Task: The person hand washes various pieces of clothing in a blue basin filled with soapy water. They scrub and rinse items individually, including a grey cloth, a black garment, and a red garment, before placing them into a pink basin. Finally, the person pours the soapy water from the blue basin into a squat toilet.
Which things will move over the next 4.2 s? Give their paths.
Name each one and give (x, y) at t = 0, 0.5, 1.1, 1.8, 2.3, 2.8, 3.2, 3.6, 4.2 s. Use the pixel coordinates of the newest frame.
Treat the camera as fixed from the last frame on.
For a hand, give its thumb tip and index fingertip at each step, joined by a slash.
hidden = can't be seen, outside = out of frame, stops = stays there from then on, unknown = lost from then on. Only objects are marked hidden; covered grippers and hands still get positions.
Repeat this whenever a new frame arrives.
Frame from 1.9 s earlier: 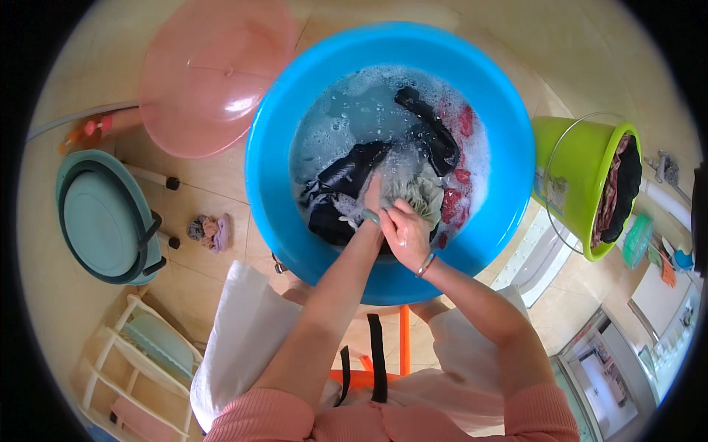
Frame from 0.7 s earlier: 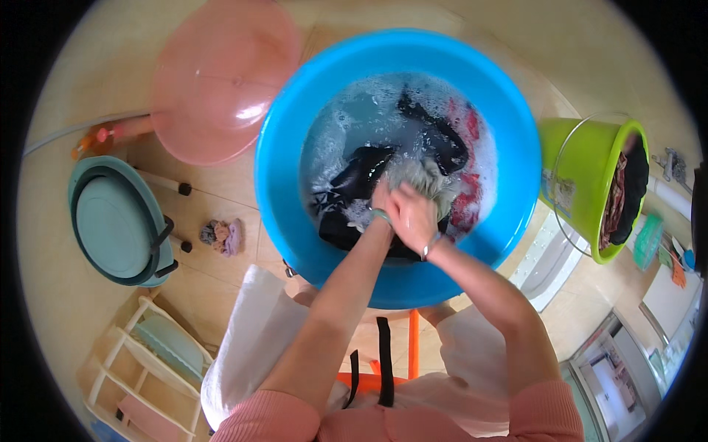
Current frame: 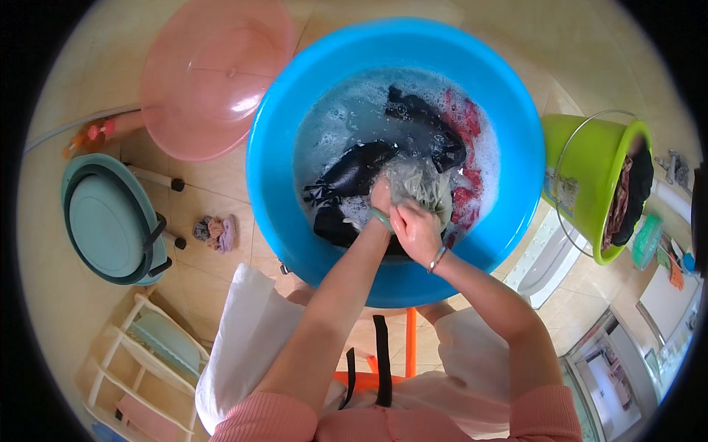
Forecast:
grey cloth: (420, 188) (418, 174) (421, 173) (417, 183) (482, 190) (377, 110) (364, 112) (379, 132) (369, 117)
left hand: (383, 179)/(385, 173) (396, 170)/(393, 161) (397, 169)/(401, 160) (375, 153)/(392, 157) (364, 107)/(402, 113) (335, 122)/(323, 112) (330, 121)/(331, 114) (344, 128)/(362, 115) (332, 100)/(340, 96)
right hand: (377, 208)/(386, 213) (380, 177)/(389, 184) (383, 184)/(392, 192) (432, 185)/(443, 165) (564, 182)/(545, 141) (416, 94)/(449, 69) (374, 115)/(392, 94) (324, 210)/(323, 201) (397, 82)/(398, 92)

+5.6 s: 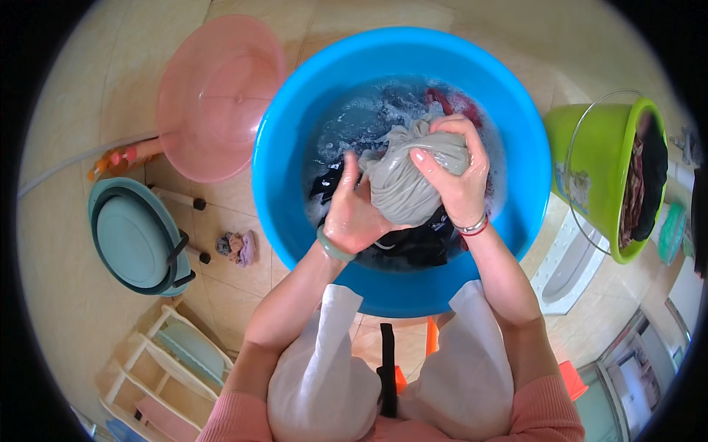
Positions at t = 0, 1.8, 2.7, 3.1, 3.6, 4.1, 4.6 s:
grey cloth: (412, 173) (245, 92) stops
black garment with white drawstring: (393, 234) (393, 234) (409, 190) (400, 205) (398, 207) (421, 221) (365, 168)
black sock: (428, 136) (428, 136) (428, 136) (428, 136) (428, 136) (430, 155) (430, 207)
left hand: (362, 154)/(411, 152) (232, 126)/(229, 106) (368, 158)/(374, 143) (386, 200)/(372, 209) (367, 222)/(367, 180) (344, 215)/(338, 185) (318, 161)/(304, 134)
right hand: (415, 155)/(428, 129) (415, 186)/(414, 149) (321, 201)/(338, 199) (414, 169)/(419, 158) (411, 217)/(427, 191) (435, 173)/(426, 163) (377, 218)/(371, 181)

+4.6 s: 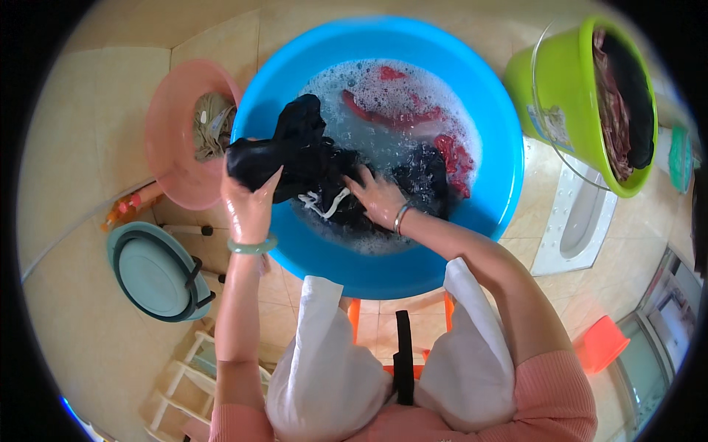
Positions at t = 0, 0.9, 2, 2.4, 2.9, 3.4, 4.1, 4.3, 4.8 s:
black garment with white drawstring: (301, 164) (317, 152) (305, 155) (267, 173) (283, 166) (279, 158) (351, 121) (365, 113) (338, 119)
red garment: (426, 127) (426, 127) (426, 127) (426, 127) (423, 165) (392, 205) (377, 211) stops
left hand: (279, 168)/(261, 148) (293, 144)/(315, 132) (272, 175)/(290, 159) (214, 183)/(235, 156) (257, 174)/(264, 159) (250, 160)/(255, 150) (306, 118)/(298, 106) (324, 123)/(317, 106) (327, 125)/(318, 120)
right hand: (364, 207)/(349, 174) (286, 182)/(302, 184) (265, 233)/(269, 224) (344, 136)/(344, 110) (406, 143)/(404, 122) (367, 254)/(370, 249) (419, 92)/(417, 83) (414, 115)/(445, 83) (381, 108)/(395, 93)

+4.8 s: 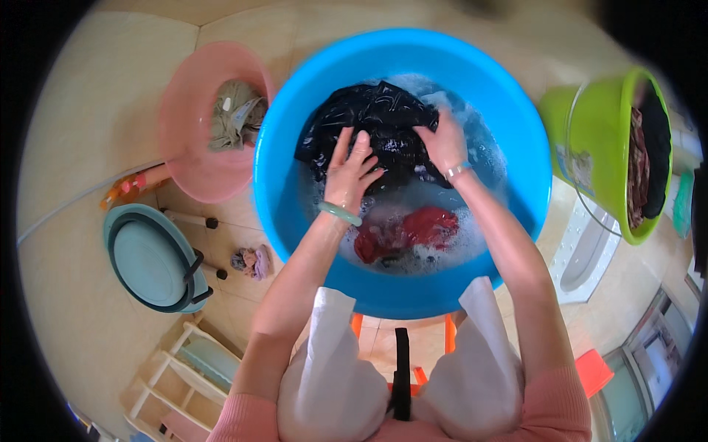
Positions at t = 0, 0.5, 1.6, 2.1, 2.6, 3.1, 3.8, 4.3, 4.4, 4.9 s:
black garment with white drawstring: (371, 130) (367, 148) (377, 138) (373, 153) (384, 156) (380, 159) (377, 157) (384, 165) (396, 170) (394, 174)
left hand: (362, 136)/(349, 127) (361, 132)/(386, 122) (352, 141)/(379, 128) (359, 156)/(384, 150) (384, 152)/(403, 150) (384, 157)/(401, 154) (376, 173)/(393, 163) (384, 173)/(400, 171) (407, 185)/(415, 190) (351, 169)/(352, 152)
right hand: (414, 126)/(429, 112) (300, 208)/(317, 200) (322, 188)/(333, 183) (376, 135)/(385, 143) (396, 126)/(401, 135) (392, 134)/(400, 143) (380, 141)/(388, 147) (407, 143)/(413, 144) (425, 132)/(433, 127) (459, 113)/(450, 109)

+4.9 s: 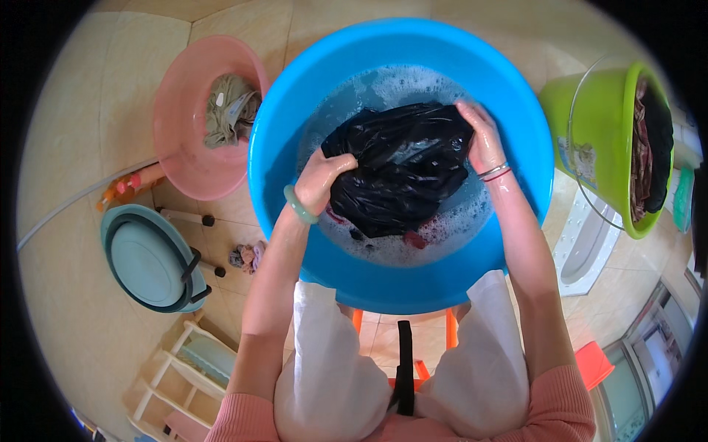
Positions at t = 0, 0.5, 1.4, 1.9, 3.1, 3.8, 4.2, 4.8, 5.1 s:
black garment with white drawstring: (396, 166) (385, 187) (394, 193) (398, 183) (384, 181) (374, 151) (360, 181) (422, 186) (424, 199)
left hand: (352, 160)/(353, 144) (354, 115)/(379, 114) (365, 150)/(385, 146) (363, 142)/(382, 145) (341, 144)/(361, 139) (326, 163)/(339, 161) (334, 164)/(371, 143) (396, 184)/(396, 163) (410, 202)/(412, 188)
right hand: (461, 104)/(452, 100) (386, 163)/(365, 141) (373, 129)/(381, 135) (383, 117)/(396, 119) (331, 192)/(334, 188) (399, 171)/(412, 152) (359, 241)/(365, 220) (443, 152)/(411, 144) (417, 163)/(408, 161)

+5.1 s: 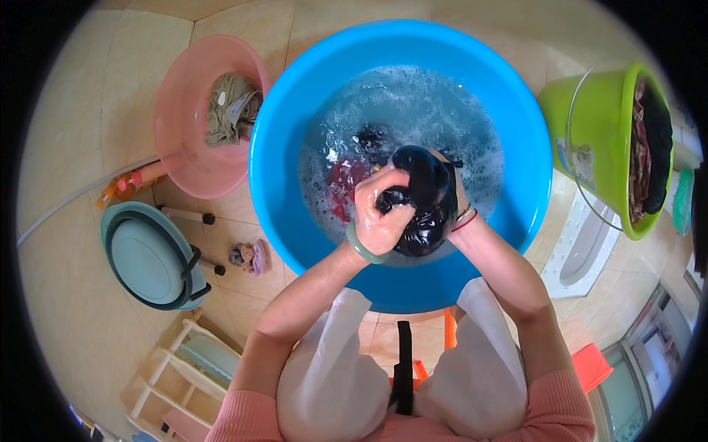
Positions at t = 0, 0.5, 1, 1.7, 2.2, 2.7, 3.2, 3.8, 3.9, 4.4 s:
black garment with white drawstring: (420, 199) (406, 173) (395, 170) (393, 176) (197, 130) stops
red garment: (345, 186) (345, 186) (345, 186) (345, 186) (345, 186) (345, 186) (386, 198) (382, 145) (378, 149) (366, 157)
black sock: hidden hidden hidden hidden hidden (433, 159) (433, 159) (433, 159) (427, 163) (397, 183)
left hand: (406, 203)/(408, 188) (385, 161)/(394, 141) (344, 153)/(372, 139) (359, 158)/(369, 144) (160, 175)/(179, 142) (346, 180)/(349, 173) (343, 178)/(337, 165) (345, 169)/(331, 158) (354, 162)/(340, 148) (362, 128)/(373, 117)
right hand: (413, 163)/(404, 161) (407, 128)/(395, 117) (428, 156)/(398, 156) (394, 140)/(388, 146) (270, 75)/(262, 72) (450, 161)/(452, 153) (408, 208)/(409, 183) (432, 137)/(429, 122) (415, 140)/(411, 116) (314, 236)/(306, 218)

